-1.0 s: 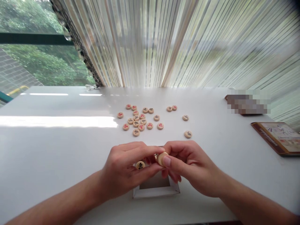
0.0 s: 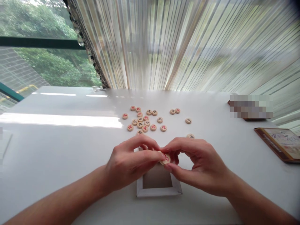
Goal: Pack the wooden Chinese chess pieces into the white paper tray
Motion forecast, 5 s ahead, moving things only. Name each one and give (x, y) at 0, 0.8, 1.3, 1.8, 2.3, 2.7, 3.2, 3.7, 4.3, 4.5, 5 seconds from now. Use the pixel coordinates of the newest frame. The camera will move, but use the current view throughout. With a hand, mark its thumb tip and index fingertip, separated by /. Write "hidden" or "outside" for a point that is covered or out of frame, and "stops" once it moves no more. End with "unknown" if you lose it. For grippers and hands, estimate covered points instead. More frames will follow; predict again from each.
wooden chess piece with red horse character: (165, 159) (155, 171) (153, 169) stops
left hand: (158, 158)/(165, 159) (143, 134)/(151, 134) (143, 135)/(151, 135) (143, 134)/(151, 135) (141, 131)/(148, 131) (137, 127)/(143, 125) (131, 121)/(136, 120) (129, 118)/(132, 118) stops
right hand: (165, 164)/(161, 157) (156, 173)/(154, 176) (154, 171)/(152, 174) (154, 168)/(151, 172) (159, 165)/(161, 172) (167, 146)/(171, 155) (170, 135)/(174, 145) (169, 132)/(169, 138) (142, 115)/(145, 118) (138, 114)/(143, 118) (142, 112)/(143, 112)

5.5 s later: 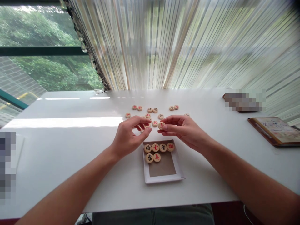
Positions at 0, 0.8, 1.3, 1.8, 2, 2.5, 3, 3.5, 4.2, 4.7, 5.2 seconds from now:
wooden chess piece with red horse character: (161, 126) (162, 132) (161, 133) (162, 131) (162, 132) (164, 136) (165, 135) (166, 134) (167, 137) (170, 136) (167, 133)
left hand: (151, 128)/(151, 123) (162, 139)/(161, 133) (160, 139)/(164, 135) (162, 140)/(163, 130) (164, 142)/(162, 133) (165, 148)/(166, 140) (166, 145)/(167, 136) (165, 145)/(168, 136) (166, 147)/(171, 139) (163, 148)/(172, 140) (164, 145)/(167, 135)
right hand: (161, 127)/(160, 123) (162, 139)/(161, 133) (161, 140)/(162, 136) (163, 135)/(157, 129) (161, 139)/(156, 131) (162, 149)/(157, 138) (164, 138)/(157, 138) (163, 147)/(157, 139) (163, 146)/(160, 142) (166, 154)/(167, 143) (164, 142)/(158, 135)

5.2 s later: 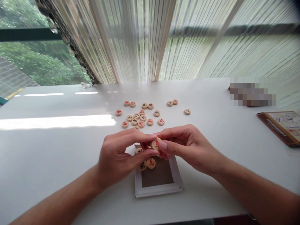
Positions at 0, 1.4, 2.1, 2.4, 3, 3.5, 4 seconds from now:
wooden chess piece with red horse character: (157, 144) (154, 138) (154, 139) (155, 142) (159, 147) (157, 147) (159, 149)
left hand: (158, 153)/(160, 140) (153, 145)/(151, 133) (156, 145)/(155, 137) (155, 148)/(158, 135) (158, 155)/(164, 146) (161, 153)/(160, 143) (159, 155)/(165, 147)
right hand: (156, 153)/(148, 142) (156, 147)/(153, 131) (155, 146)/(151, 140) (153, 147)/(150, 145) (150, 158)/(158, 156) (154, 159)/(157, 155) (151, 158)/(161, 160)

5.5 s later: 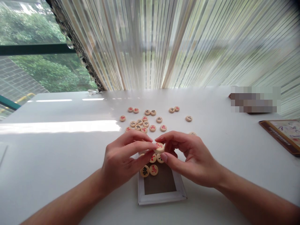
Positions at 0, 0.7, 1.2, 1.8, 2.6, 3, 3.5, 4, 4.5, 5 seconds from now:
wooden chess piece with red horse character: (159, 148) (162, 155) (160, 159) (157, 170) (155, 170) stops
left hand: (153, 149)/(158, 148) (154, 153)/(159, 154) (142, 139)/(152, 139) (143, 139)/(152, 140) (143, 139)/(151, 140) (142, 139)/(151, 140) (143, 139)/(151, 140) (143, 138)/(151, 139) (133, 128)/(140, 127) (132, 125)/(137, 124)
right hand: (160, 155)/(155, 149) (161, 160)/(160, 155) (162, 164)/(161, 161) (159, 173)/(161, 173) (158, 173)/(159, 174) (157, 172)/(158, 175) (158, 173)/(158, 174) (159, 170)/(161, 172) (178, 124)/(183, 135) (180, 120)/(184, 132)

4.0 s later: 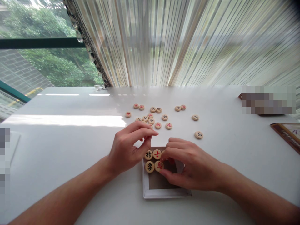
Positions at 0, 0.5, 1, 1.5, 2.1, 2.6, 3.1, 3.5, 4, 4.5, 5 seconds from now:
left hand: (149, 134)/(157, 136) (139, 124)/(146, 123) (139, 121)/(143, 120) (139, 122)/(143, 120) (137, 119)/(140, 116) (135, 118)/(137, 114) (135, 118)/(137, 115) (128, 113)/(130, 111) (125, 112)/(127, 110) (129, 115)/(132, 114) (133, 118)/(137, 117)
right hand: (164, 166)/(166, 168) (185, 122)/(189, 133) (187, 118)/(191, 130) (186, 118)/(190, 130) (185, 119)/(189, 130) (185, 119)/(189, 130) (186, 116)/(188, 127) (203, 88)/(203, 97) (177, 97)/(177, 100) (194, 121)/(191, 115) (190, 120)/(192, 118)

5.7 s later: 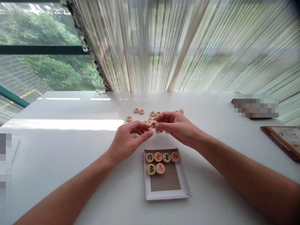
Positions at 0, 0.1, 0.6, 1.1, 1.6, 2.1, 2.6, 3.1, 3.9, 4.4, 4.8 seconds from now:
wooden chess piece with black horse character: (154, 124) (152, 126) (153, 130) (154, 133) (155, 133) (155, 130) (155, 131) (159, 133) (157, 133) (160, 136) (159, 136)
left hand: (154, 133)/(152, 129) (154, 132)/(152, 129) (155, 132)/(155, 130) (158, 136)/(156, 132) (159, 136)/(157, 132) (158, 135)/(157, 125) (161, 138)/(157, 126) (160, 139)/(160, 129) (160, 140)/(158, 129) (158, 142)/(160, 133) (159, 144)/(161, 134)
right hand: (152, 128)/(154, 123) (152, 130)/(154, 125) (153, 133)/(154, 128) (155, 139)/(156, 130) (155, 138)/(157, 133) (156, 130)/(153, 125) (156, 135)/(153, 127) (155, 143)/(156, 132) (156, 138)/(152, 134) (154, 146)/(157, 139) (154, 144)/(156, 141)

